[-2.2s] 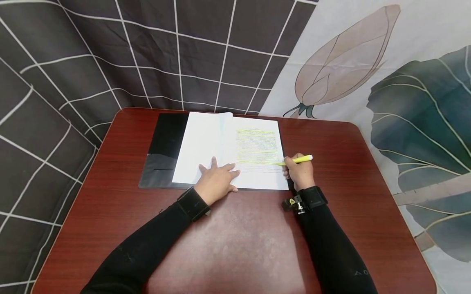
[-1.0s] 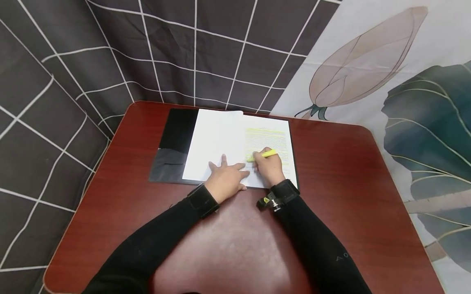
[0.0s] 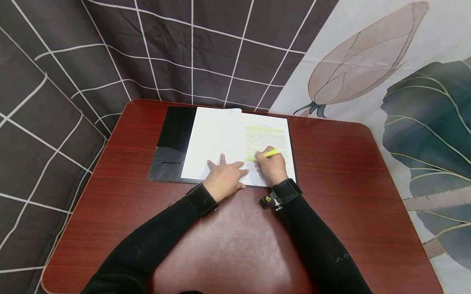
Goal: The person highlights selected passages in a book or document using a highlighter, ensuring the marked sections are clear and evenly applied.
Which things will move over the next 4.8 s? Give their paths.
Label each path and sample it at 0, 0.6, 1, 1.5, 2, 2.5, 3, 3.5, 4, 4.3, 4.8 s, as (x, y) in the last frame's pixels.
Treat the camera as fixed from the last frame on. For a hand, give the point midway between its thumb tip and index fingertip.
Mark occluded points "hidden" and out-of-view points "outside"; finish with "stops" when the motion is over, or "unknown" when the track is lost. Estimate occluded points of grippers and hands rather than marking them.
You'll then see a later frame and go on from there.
yellow highlighter: (267, 154) (272, 155) (275, 155) (271, 157) (269, 158) (271, 158) (279, 158) (286, 158) (291, 159) (294, 159) (298, 160)
right hand: (262, 157) (268, 157) (270, 157) (266, 159) (263, 159) (265, 159) (273, 160) (279, 160) (285, 161) (288, 161) (292, 162)

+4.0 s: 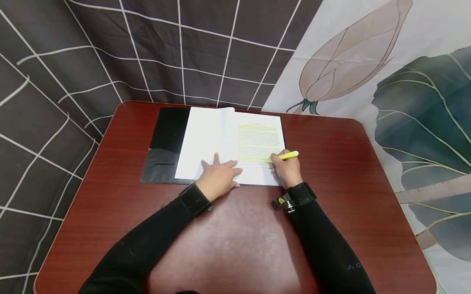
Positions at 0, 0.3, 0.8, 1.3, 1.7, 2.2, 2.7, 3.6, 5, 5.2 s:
yellow highlighter: (284, 157) (287, 157) (291, 158) (293, 157) (262, 156) (261, 157) (265, 157) (285, 159) (302, 161) (296, 158)
right hand: (278, 159) (281, 159) (285, 160) (283, 158) (259, 158) (257, 160) (260, 160) (278, 162) (295, 162) (286, 159)

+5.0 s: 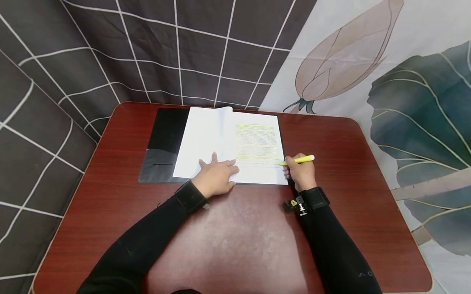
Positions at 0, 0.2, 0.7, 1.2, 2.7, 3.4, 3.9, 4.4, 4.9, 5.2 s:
yellow highlighter: (299, 160) (293, 157) (252, 156) (252, 156) (258, 159) (265, 159) (278, 159) (293, 161) (298, 162) (299, 162)
right hand: (292, 160) (283, 158) (247, 159) (247, 159) (253, 161) (259, 162) (272, 162) (285, 162) (291, 163) (292, 163)

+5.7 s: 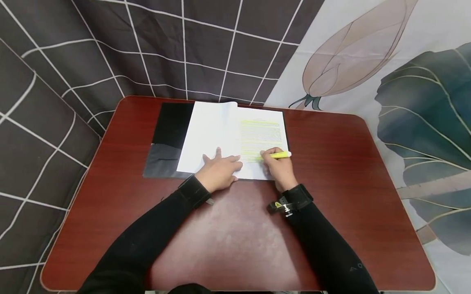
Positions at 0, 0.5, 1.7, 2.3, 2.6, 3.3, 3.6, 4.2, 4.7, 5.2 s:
yellow highlighter: (276, 155) (257, 157) (266, 159) (268, 159) (280, 155) (287, 156) (282, 155) (274, 158) (267, 161) (264, 162)
clear highlighter cap: (210, 202) (210, 202) (210, 202) (210, 202) (210, 202) (214, 200) (226, 159) (237, 154) (244, 158) (242, 159)
left hand: (242, 173) (241, 175) (241, 175) (240, 176) (240, 176) (219, 198) (234, 166) (246, 156) (249, 160) (247, 161)
right hand: (267, 155) (252, 160) (262, 162) (264, 163) (271, 156) (281, 152) (276, 152) (271, 156) (262, 159) (261, 161)

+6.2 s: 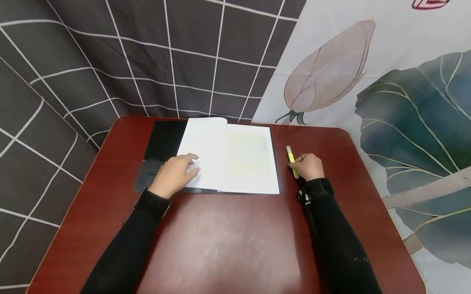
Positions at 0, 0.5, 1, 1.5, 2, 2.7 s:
white paper page: (201, 153) (200, 154) (204, 154) (225, 153) (239, 160) (239, 160)
left hand: (199, 165) (183, 156) (203, 168) (235, 178) (233, 189) (138, 164)
right hand: (295, 167) (276, 173) (264, 187) (260, 188) (259, 175) (253, 189)

